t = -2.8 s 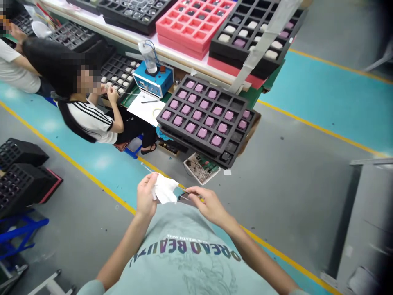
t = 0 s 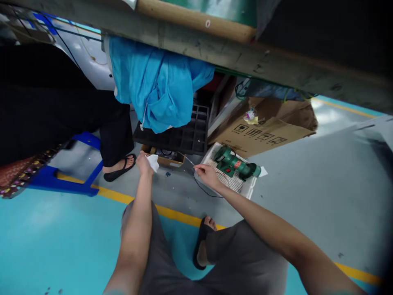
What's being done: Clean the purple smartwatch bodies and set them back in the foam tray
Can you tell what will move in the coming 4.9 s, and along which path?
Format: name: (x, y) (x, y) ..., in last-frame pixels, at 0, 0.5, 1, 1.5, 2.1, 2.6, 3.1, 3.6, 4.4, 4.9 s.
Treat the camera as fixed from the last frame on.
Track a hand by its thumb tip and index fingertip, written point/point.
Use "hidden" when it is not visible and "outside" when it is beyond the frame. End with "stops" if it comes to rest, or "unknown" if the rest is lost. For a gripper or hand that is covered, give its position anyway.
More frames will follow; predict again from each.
white cleaning cloth: (153, 162) (142, 163) (143, 164) (144, 164) (146, 166) (148, 165) (150, 170) (167, 171) (167, 168) (164, 166)
thin flexible metal strip: (189, 161) (183, 160) (184, 162) (185, 164) (186, 171) (185, 170) (183, 168) (175, 161) (176, 168) (178, 162)
left hand: (142, 145)/(142, 144) (131, 146)/(132, 146) (132, 148)/(136, 149) (133, 149)/(137, 151) (137, 149)/(139, 150) (139, 150)/(142, 152) (144, 152)/(146, 154) (168, 159)/(166, 157) (167, 155)/(166, 154) (162, 152)/(160, 152)
right hand: (192, 168)/(193, 168) (186, 168)/(187, 167) (189, 168)/(189, 168) (187, 171)/(188, 171) (188, 180)/(189, 177) (186, 178)/(188, 174) (181, 174)/(183, 172) (181, 167)/(183, 164) (187, 170)/(183, 171) (196, 165)/(192, 167)

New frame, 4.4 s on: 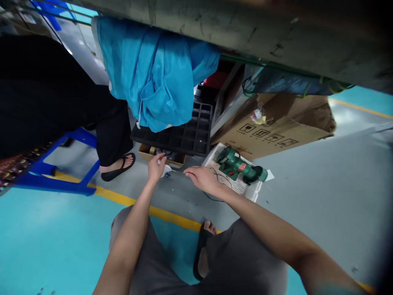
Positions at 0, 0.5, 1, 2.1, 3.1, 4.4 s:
thin flexible metal strip: (175, 170) (177, 163) (174, 147) (187, 136) (195, 145) (191, 152)
left hand: (166, 156)/(165, 155) (160, 153)/(159, 153) (157, 155)/(159, 151) (171, 152)/(169, 149) (182, 157)/(179, 154) (178, 152)/(176, 149)
right hand: (187, 173)/(182, 174) (197, 168)/(193, 170) (193, 154)/(188, 154) (205, 139)/(208, 138) (207, 147)/(210, 144) (199, 150)/(200, 147)

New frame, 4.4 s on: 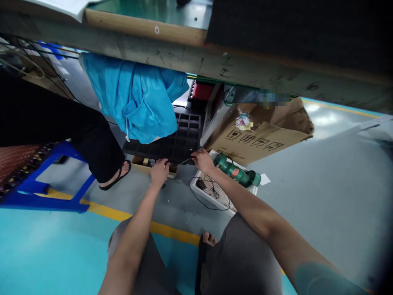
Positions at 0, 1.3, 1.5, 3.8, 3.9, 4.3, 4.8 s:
white cleaning cloth: hidden (150, 176) (154, 178) hidden hidden hidden (159, 177)
thin flexible metal strip: (182, 162) (174, 163) (174, 158) (174, 143) (174, 144) (170, 142) (168, 157)
left hand: (169, 163)/(167, 160) (150, 162)/(152, 161) (156, 163)/(156, 159) (168, 159)/(168, 159) (168, 159)/(169, 158) (167, 161)/(167, 158) (159, 161)/(157, 159)
right hand: (190, 160)/(191, 156) (190, 158)/(188, 157) (189, 153)/(186, 153) (177, 106)/(178, 106) (175, 108)/(176, 108) (178, 117)/(178, 120) (168, 142)/(170, 142)

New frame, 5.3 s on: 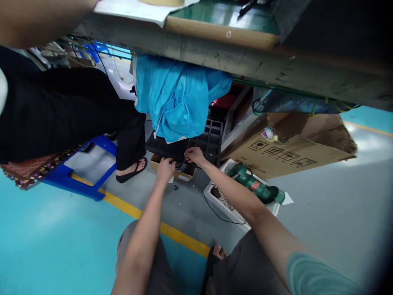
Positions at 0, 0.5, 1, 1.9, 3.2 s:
right hand: (182, 152)/(184, 152) (183, 156)/(186, 156) (185, 154)/(188, 155) (192, 156)/(195, 158) (189, 157)/(191, 158)

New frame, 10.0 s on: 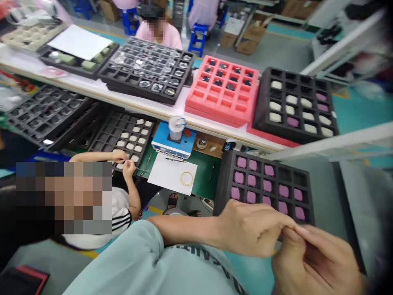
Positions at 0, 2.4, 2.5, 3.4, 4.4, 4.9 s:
white cleaning cloth: hidden hidden hidden (247, 223) (277, 246) (296, 249)
left hand: (280, 222)/(298, 231) (261, 214)/(278, 219) (256, 213)/(272, 219) (266, 219)/(279, 223) (292, 228)/(304, 237) (310, 231)/(314, 237)

